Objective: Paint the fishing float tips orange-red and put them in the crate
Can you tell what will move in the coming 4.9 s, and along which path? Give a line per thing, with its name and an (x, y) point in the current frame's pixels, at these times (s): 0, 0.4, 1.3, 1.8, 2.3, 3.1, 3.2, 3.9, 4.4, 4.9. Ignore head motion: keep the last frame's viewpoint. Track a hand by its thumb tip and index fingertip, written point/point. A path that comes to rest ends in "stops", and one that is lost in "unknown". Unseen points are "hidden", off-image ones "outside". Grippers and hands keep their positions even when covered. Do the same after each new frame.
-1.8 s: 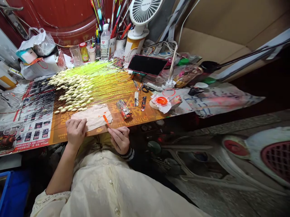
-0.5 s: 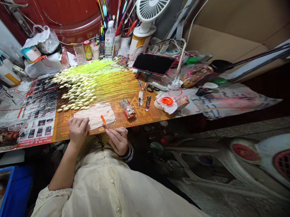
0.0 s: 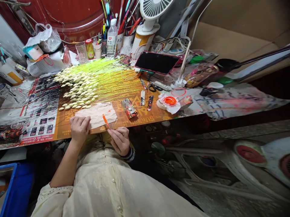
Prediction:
paintbrush with orange-red tip: (109, 127) (102, 129) (103, 130) (97, 131) (98, 129) (97, 130) (97, 130) (98, 131) (93, 132) (92, 132)
fishing float with cream body and thin yellow tip: (89, 120) (89, 121) (86, 121) (85, 122) (84, 122) (84, 121) (85, 121) (81, 122) stops
left hand: (90, 121)/(91, 117) (90, 122)/(91, 118) (87, 122)/(89, 118) (86, 123)/(88, 119) (86, 123)/(87, 119) (86, 122)/(87, 119) (86, 122)/(87, 119) (82, 123)/(83, 118) stops
right hand: (111, 137)/(108, 131) (106, 137)/(102, 131) (107, 139)/(103, 133) (101, 139)/(96, 133) (102, 138)/(97, 133) (101, 138)/(96, 133) (101, 138)/(96, 132) (102, 140)/(97, 134) (98, 140)/(92, 135) (97, 140)/(91, 134)

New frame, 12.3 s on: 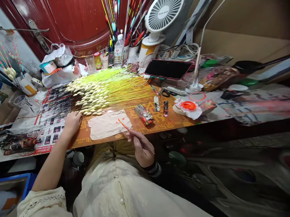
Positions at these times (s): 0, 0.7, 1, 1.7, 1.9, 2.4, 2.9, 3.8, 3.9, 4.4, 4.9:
paintbrush with orange-red tip: (131, 132) (124, 128) (124, 127) (126, 129) (126, 129) (125, 129) (125, 121) (221, 115) (234, 110) (229, 101) (231, 105)
fishing float with cream body and thin yellow tip: hidden (94, 119) (97, 132) (96, 133) (96, 133) (96, 133) (90, 130) (93, 125) (93, 125) stops
left hand: (82, 117)/(82, 118) (70, 131)/(73, 129) (71, 141)/(75, 138) (62, 142)/(69, 137) (63, 142)/(69, 137) (62, 142)/(69, 138) (76, 138)/(79, 130) (121, 121)/(122, 116) stops
right hand: (135, 139)/(131, 132) (129, 139)/(125, 132) (122, 134)/(120, 125) (123, 134)/(122, 126) (124, 134)/(122, 126) (124, 134)/(121, 125) (124, 129)/(122, 118) (222, 117)/(214, 110) (241, 112)/(228, 107) (218, 97)/(207, 100) (227, 104)/(215, 102)

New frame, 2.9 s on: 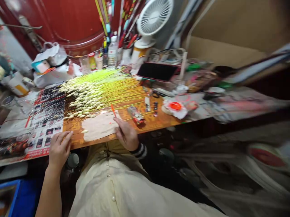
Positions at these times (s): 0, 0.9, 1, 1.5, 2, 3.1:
paintbrush with orange-red tip: (118, 122) (201, 115) (211, 110) (208, 102) (209, 106) (232, 111)
fishing float with cream body and thin yellow tip: (85, 131) (87, 126) (88, 126) stops
left hand: (70, 140)/(73, 131) (114, 121)/(116, 116) stops
right hand: (117, 130)/(115, 119) (202, 117)/(196, 110) (217, 113)/(207, 108) (199, 99)/(190, 101) (206, 105)/(197, 103) (232, 107)/(215, 105)

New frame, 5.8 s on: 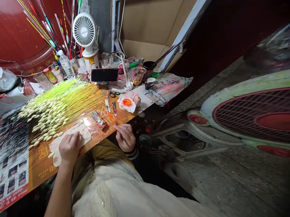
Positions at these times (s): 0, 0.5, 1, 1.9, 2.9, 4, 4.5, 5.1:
paintbrush with orange-red tip: hidden (106, 133) (104, 134) (105, 132) (104, 135) (104, 137) (100, 138) (100, 138)

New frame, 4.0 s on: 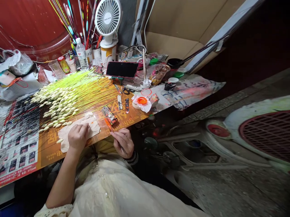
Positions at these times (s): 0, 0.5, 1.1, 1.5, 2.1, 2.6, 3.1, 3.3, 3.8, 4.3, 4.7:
paintbrush with orange-red tip: (113, 131) (108, 131) (109, 132) (104, 134) (102, 134) (101, 137) (97, 138) (97, 137) (98, 138) (92, 141) (93, 141)
left hand: (88, 128)/(89, 125) (89, 128)/(89, 125) (89, 128)/(89, 125) (89, 128)/(89, 126) (89, 128)/(89, 126) (85, 131)/(85, 129) (76, 137)/(77, 133) stops
right hand: (115, 138)/(112, 133) (111, 139)/(107, 132) (112, 139)/(108, 133) (108, 144)/(103, 137) (106, 142)/(102, 136) (106, 146)/(101, 141) (102, 147)/(97, 141) (102, 147)/(96, 141) (102, 148)/(97, 142) (97, 150)/(91, 144) (98, 150)/(92, 143)

